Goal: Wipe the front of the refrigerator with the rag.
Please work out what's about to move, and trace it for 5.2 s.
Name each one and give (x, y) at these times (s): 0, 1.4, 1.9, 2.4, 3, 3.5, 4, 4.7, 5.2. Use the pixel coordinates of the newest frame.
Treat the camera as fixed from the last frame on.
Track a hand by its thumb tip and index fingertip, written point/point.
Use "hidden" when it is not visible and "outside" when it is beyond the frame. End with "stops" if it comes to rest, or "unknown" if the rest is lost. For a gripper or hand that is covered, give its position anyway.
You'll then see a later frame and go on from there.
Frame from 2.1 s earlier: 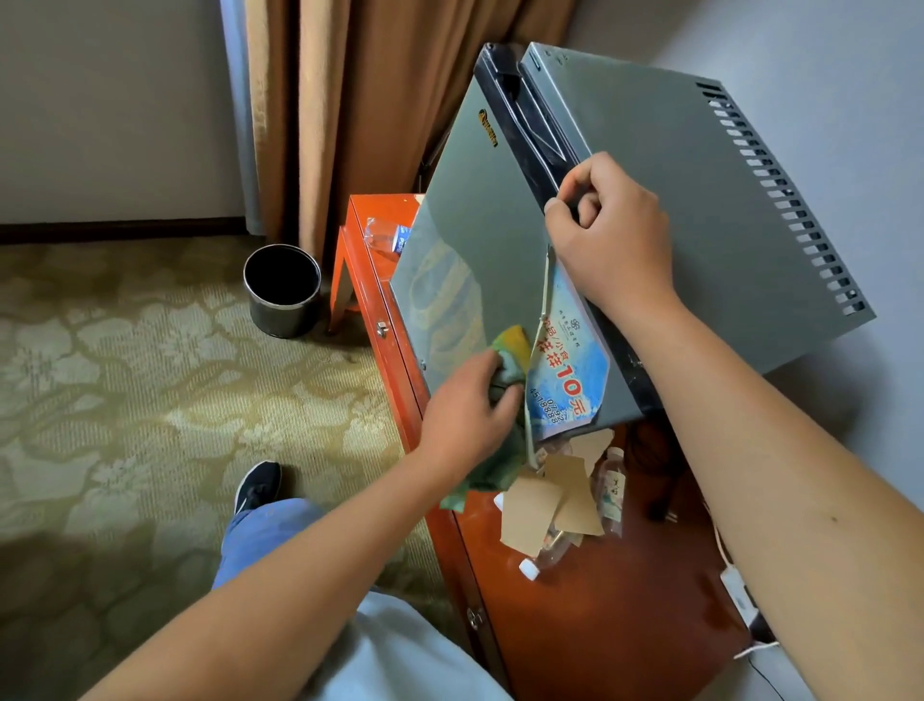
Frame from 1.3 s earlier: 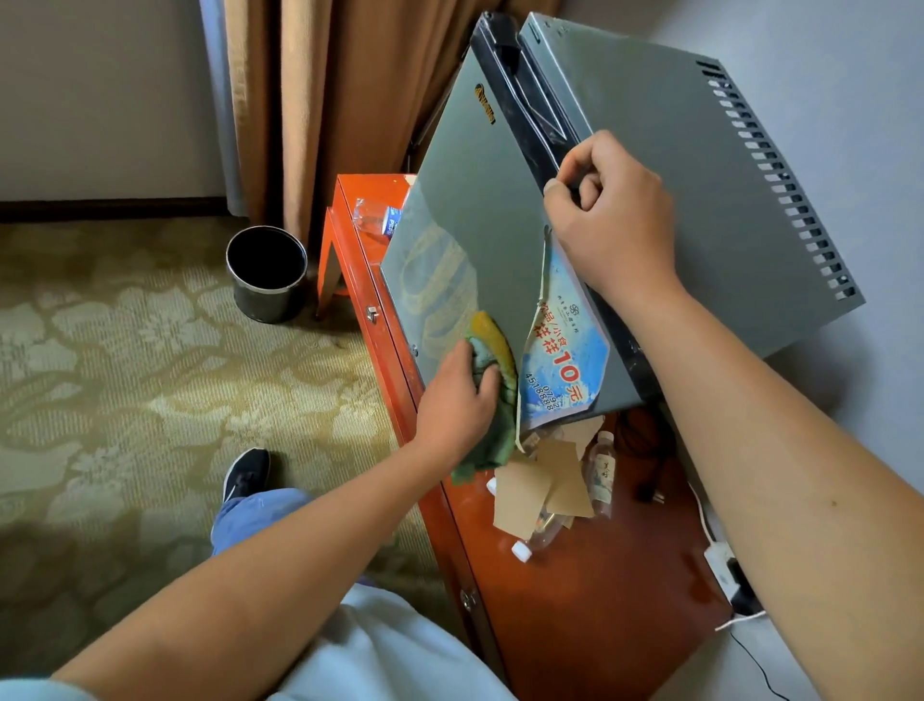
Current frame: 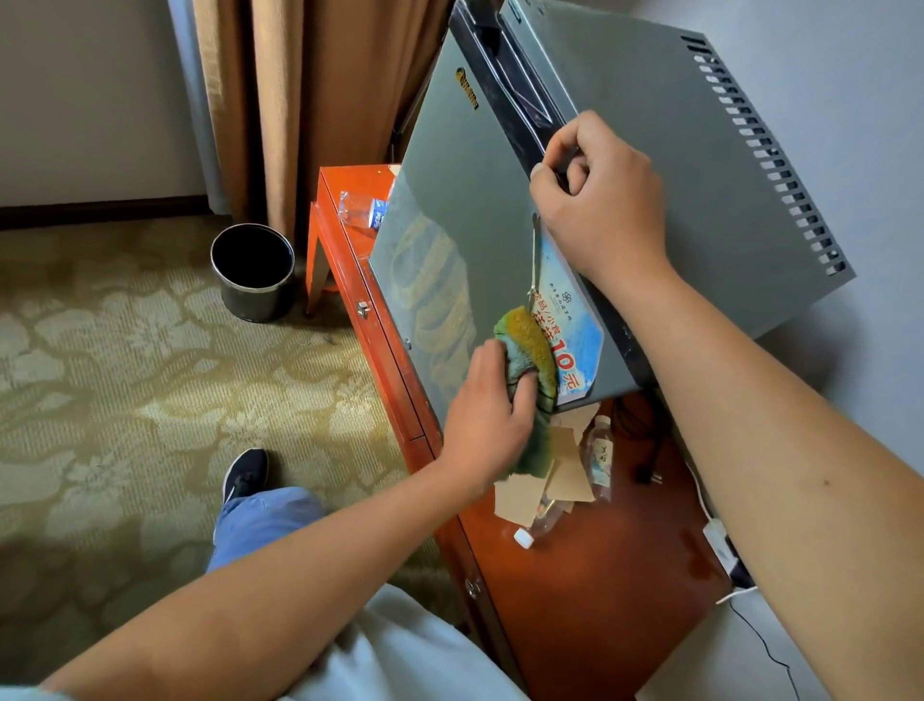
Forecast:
green and yellow rag: (528, 379) (469, 422) (471, 398) (460, 345) (486, 392) (492, 420) (472, 440) (469, 436) (463, 437)
left hand: (533, 371)/(516, 368) (467, 375)/(460, 381) (467, 357)/(458, 361) (462, 346)/(456, 352) (498, 406)/(488, 406) (510, 431)/(499, 422) (486, 443)/(482, 440) (472, 430)/(471, 457) (463, 424)/(468, 456)
right hand: (547, 167)/(555, 168) (547, 166)/(552, 165) (532, 214)/(536, 208) (429, 434)/(444, 351) (483, 495)/(480, 413) (496, 509)/(493, 436) (476, 516)/(476, 443) (462, 492)/(480, 444) (463, 491)/(471, 440)

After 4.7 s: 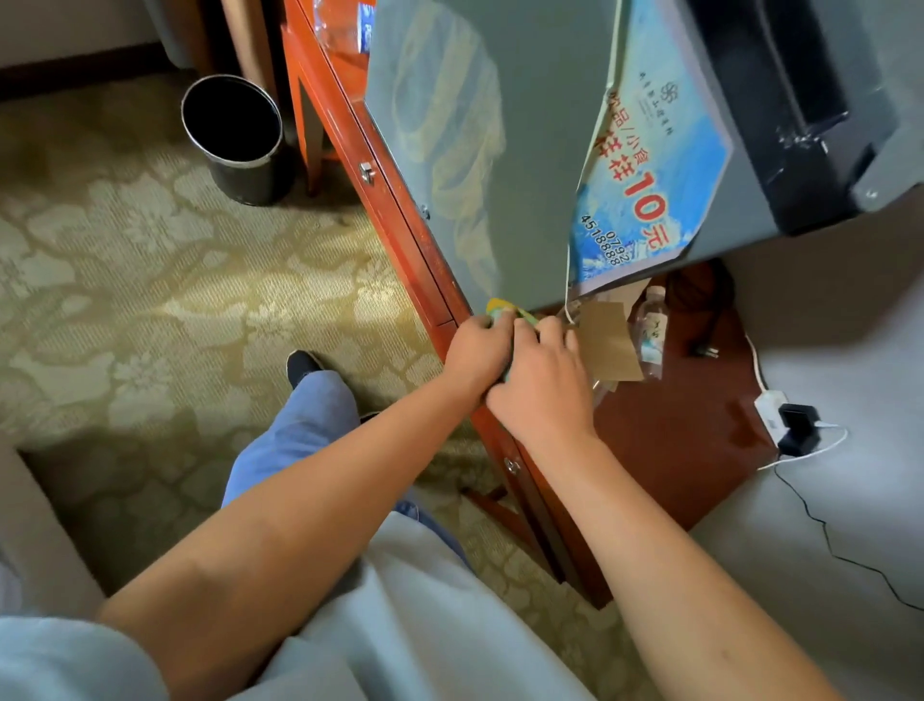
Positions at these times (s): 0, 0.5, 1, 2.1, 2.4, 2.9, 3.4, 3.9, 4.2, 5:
green and yellow rag: (507, 318) (499, 320) (489, 321) (473, 289) (460, 304) (453, 259) (458, 238) (477, 167) (503, 259) (473, 97)
left hand: (509, 311)/(510, 341) (498, 305)/(505, 340) (490, 313)/(494, 334) (473, 285)/(477, 305) (460, 304)/(465, 318) (452, 253)/(456, 273) (460, 230)/(456, 253) (476, 153)/(464, 185) (502, 217)/(489, 248) (469, 62)/(459, 94)
right hand: (502, 381)/(521, 327) (502, 380)/(510, 323) (485, 374)/(497, 332) (466, 340)/(480, 304) (451, 346)/(466, 317) (444, 308)/(458, 275) (455, 304)/(464, 262) (467, 262)/(481, 194) (489, 312)/(501, 248) (455, 172)/(478, 96)

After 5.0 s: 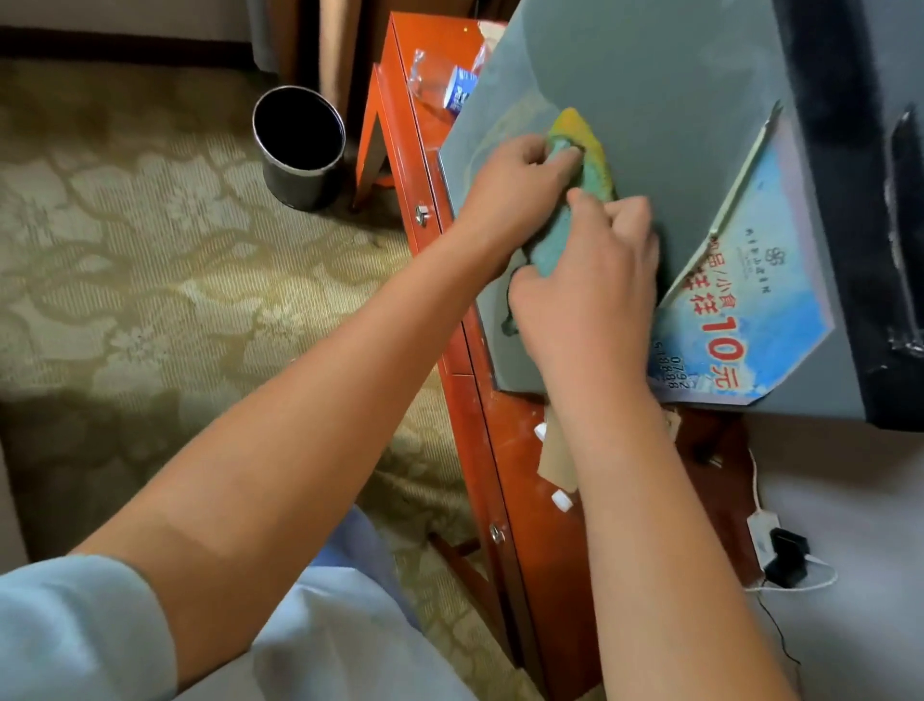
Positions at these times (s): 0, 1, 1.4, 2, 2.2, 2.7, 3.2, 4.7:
green and yellow rag: (566, 195) (535, 293) (546, 211) (552, 193) (519, 306) (508, 276) (518, 170) outside
left hand: (566, 160)/(551, 187) (538, 242)/(529, 266) (537, 173)/(534, 207) (541, 170)/(534, 205) (523, 266)/(515, 287) (515, 238)/(515, 259) (510, 155)/(506, 183) outside
right hand: (534, 261)/(574, 197) (518, 309)/(540, 275) (527, 275)/(544, 213) (531, 270)/(550, 202) (508, 334)/(525, 291) (504, 302)/(520, 267) (501, 234)/(523, 194) (502, 31)/outside

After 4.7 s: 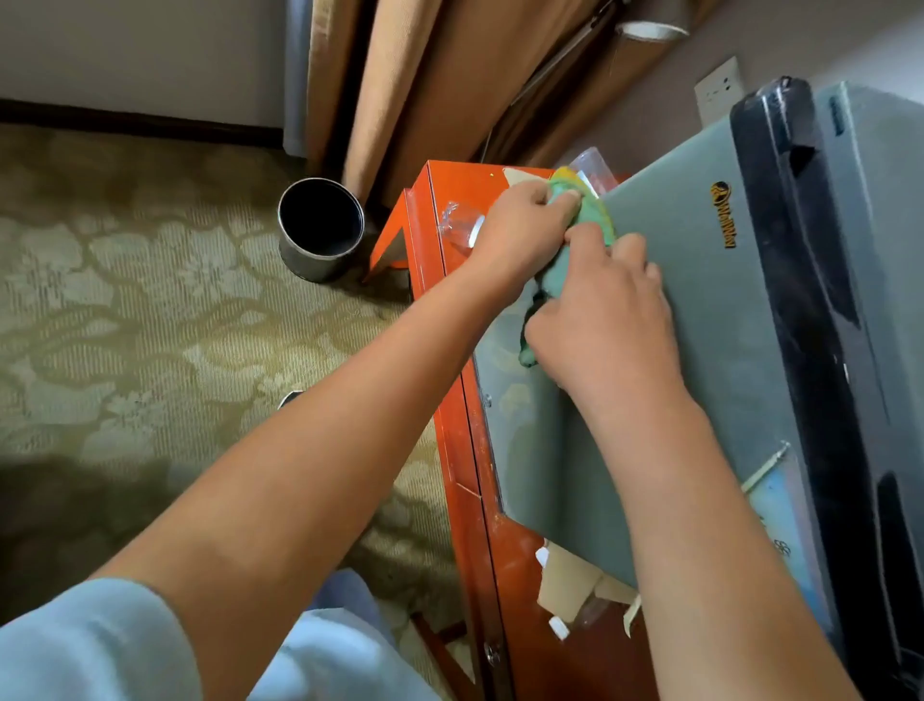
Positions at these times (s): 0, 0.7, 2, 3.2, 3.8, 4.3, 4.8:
green and yellow rag: (567, 238) (528, 275) (473, 344) (486, 289) (502, 266) (507, 315) (510, 447)
left hand: (567, 199)/(558, 229) (520, 257)/(515, 281) (479, 323)/(473, 331) (486, 271)/(480, 290) (490, 254)/(481, 277) (494, 299)/(491, 322) (502, 432)/(501, 453)
right hand: (551, 299)/(577, 238) (510, 346)/(522, 299) (470, 357)/(484, 329) (472, 327)/(493, 285) (486, 327)/(496, 282) (492, 371)/(505, 336) (507, 506)/(518, 468)

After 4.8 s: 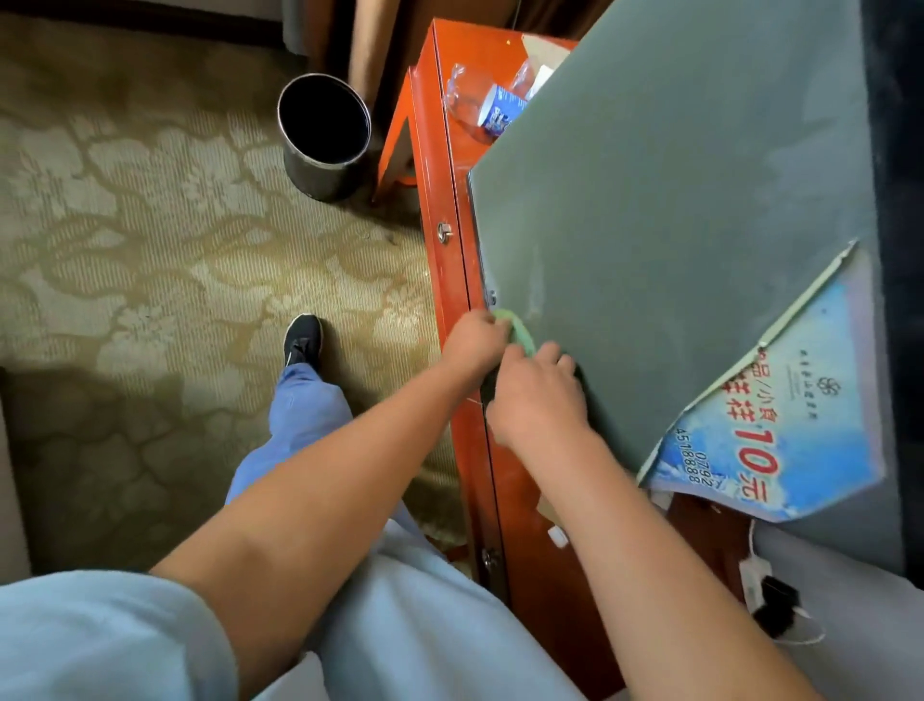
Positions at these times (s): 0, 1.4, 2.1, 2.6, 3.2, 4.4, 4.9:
green and yellow rag: (511, 335) (496, 290) (485, 230) (487, 264) (642, 0) outside (538, 57)
left hand: (504, 325)/(502, 346) (479, 283)/(476, 300) (466, 221)/(472, 240) (471, 252)/(473, 269) outside/(609, 8) outside (607, 6)/(588, 26)
right hand: (502, 390)/(518, 354) (485, 332)/(493, 297) (476, 251)/(487, 233) (477, 290)/(484, 263) (631, 113)/(656, 51) outside outside

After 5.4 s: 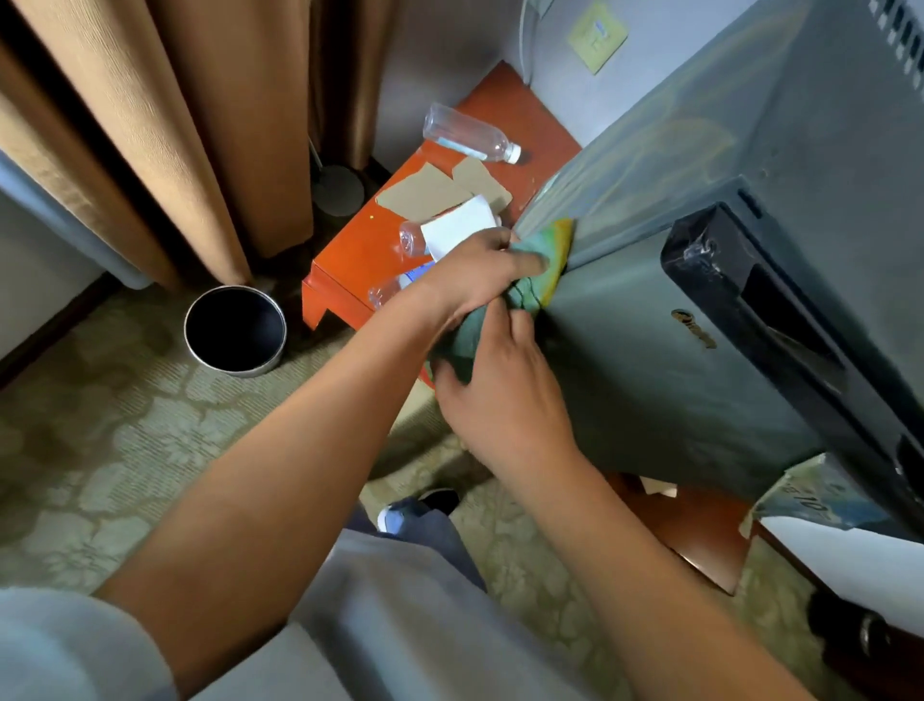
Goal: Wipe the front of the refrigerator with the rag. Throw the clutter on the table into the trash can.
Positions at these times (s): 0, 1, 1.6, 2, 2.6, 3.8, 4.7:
green and yellow rag: (517, 286) (439, 354) (514, 244) (769, 128) (874, 199) (874, 199) hidden
left hand: (542, 262)/(528, 268) (445, 320)/(439, 325) (572, 263)/(549, 264) outside outside (422, 237)/(419, 238) (441, 221)/(453, 209)
right hand: (438, 353)/(492, 284) (405, 386)/(427, 364) (478, 417)/(575, 341) (882, 468)/outside outside (407, 295)/(405, 286) (443, 260)/(467, 278)

